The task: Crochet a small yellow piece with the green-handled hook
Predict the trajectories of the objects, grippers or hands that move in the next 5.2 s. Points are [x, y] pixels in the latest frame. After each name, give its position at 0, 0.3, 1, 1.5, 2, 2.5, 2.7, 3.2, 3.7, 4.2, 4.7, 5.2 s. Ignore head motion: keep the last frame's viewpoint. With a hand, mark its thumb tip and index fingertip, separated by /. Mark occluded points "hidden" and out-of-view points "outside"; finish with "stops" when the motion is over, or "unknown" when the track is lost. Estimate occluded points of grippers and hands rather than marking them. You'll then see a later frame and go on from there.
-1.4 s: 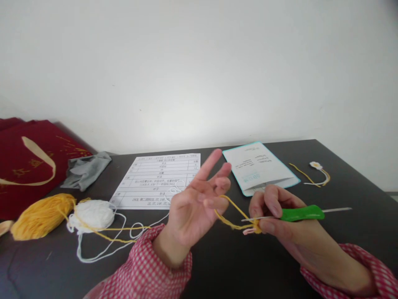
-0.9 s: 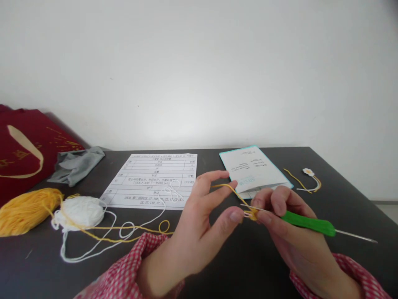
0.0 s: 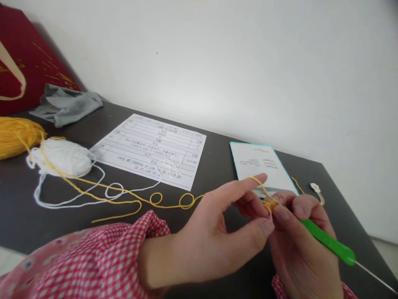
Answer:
green-handled crochet hook: [328, 242] [317, 245] [308, 248] [308, 247] [300, 232] [300, 232] [301, 230] [308, 217] [305, 199] [249, 153] [242, 157] [240, 159]
small yellow crochet piece with pink stitch marker: [269, 207] [262, 209] [260, 213] [260, 213] [255, 209] [254, 210] [254, 209] [255, 212] [260, 232] [251, 195] [246, 194] [246, 193]
left hand: [272, 223]/[276, 193] [278, 220]/[260, 175] [258, 218]/[248, 167] [248, 217]/[255, 171] [261, 210]/[252, 201] [261, 210]/[260, 204] [261, 210]/[257, 207] [273, 204]/[258, 174] [270, 236]/[260, 216] [253, 195]/[249, 191] [244, 191]/[242, 190] [242, 191]/[240, 188]
right hand: [275, 206]/[299, 220] [266, 209]/[289, 224] [259, 213]/[287, 230] [258, 215]/[285, 229] [257, 207]/[276, 218] [257, 209]/[277, 221] [258, 206]/[277, 218] [267, 199]/[270, 211] [290, 184]/[270, 210] [287, 190]/[255, 197] [249, 206]/[252, 206] [249, 204]/[254, 205]

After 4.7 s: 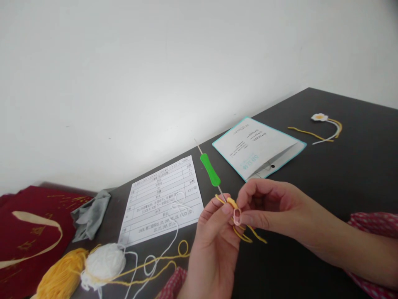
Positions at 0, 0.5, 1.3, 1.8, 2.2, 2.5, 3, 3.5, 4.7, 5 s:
green-handled crochet hook: [210, 169] [210, 172] [209, 172] [207, 173] [207, 173] [207, 173] [208, 173] [211, 174] [233, 169] [233, 169]
small yellow crochet piece with pink stitch marker: [232, 204] [233, 203] [234, 204] [235, 205] [236, 206] [237, 206] [238, 208] [239, 210] [245, 212] [247, 216]
left hand: [231, 201]/[230, 200] [231, 200]/[228, 199] [233, 201]/[230, 200] [236, 204]/[232, 201] [237, 203]/[233, 202] [238, 204]/[233, 204] [240, 205]/[234, 205] [246, 208]/[235, 207] [252, 211]/[247, 217] [255, 215]/[250, 217]
right hand: [235, 221]/[243, 214] [236, 217]/[243, 213] [232, 216]/[243, 212] [237, 212]/[245, 212] [237, 208]/[245, 213] [237, 208]/[245, 214] [237, 205]/[244, 213] [237, 205]/[244, 213] [241, 208]/[249, 214] [244, 208]/[247, 211]

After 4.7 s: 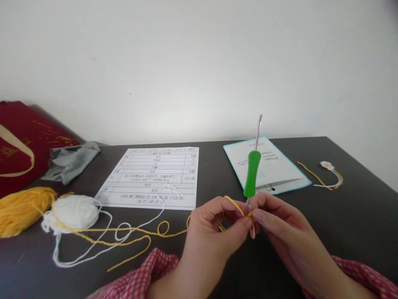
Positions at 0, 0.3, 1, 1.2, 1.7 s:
green-handled crochet hook: [252, 174] [258, 173] [265, 176] [268, 176] [280, 182]
small yellow crochet piece with pink stitch marker: [251, 216] [254, 220] [255, 224] [255, 224] [259, 229]
left hand: [256, 217]/[252, 220] [267, 221]/[259, 221] [276, 229]/[264, 221] [276, 230]/[264, 224] [268, 238]/[261, 194]
right hand: [252, 211]/[251, 219] [254, 211]/[251, 216] [257, 215]/[253, 212] [258, 217]/[250, 203] [278, 222]/[257, 198]

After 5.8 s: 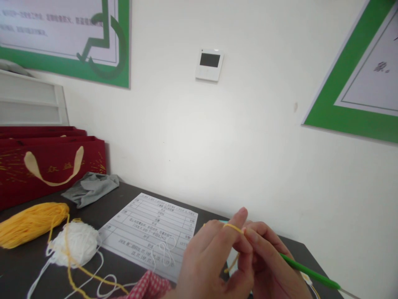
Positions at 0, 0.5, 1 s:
small yellow crochet piece with pink stitch marker: [243, 233] [248, 244] [247, 246]
left hand: [233, 245]/[254, 229] [232, 236]/[241, 233] [232, 238]/[242, 247]

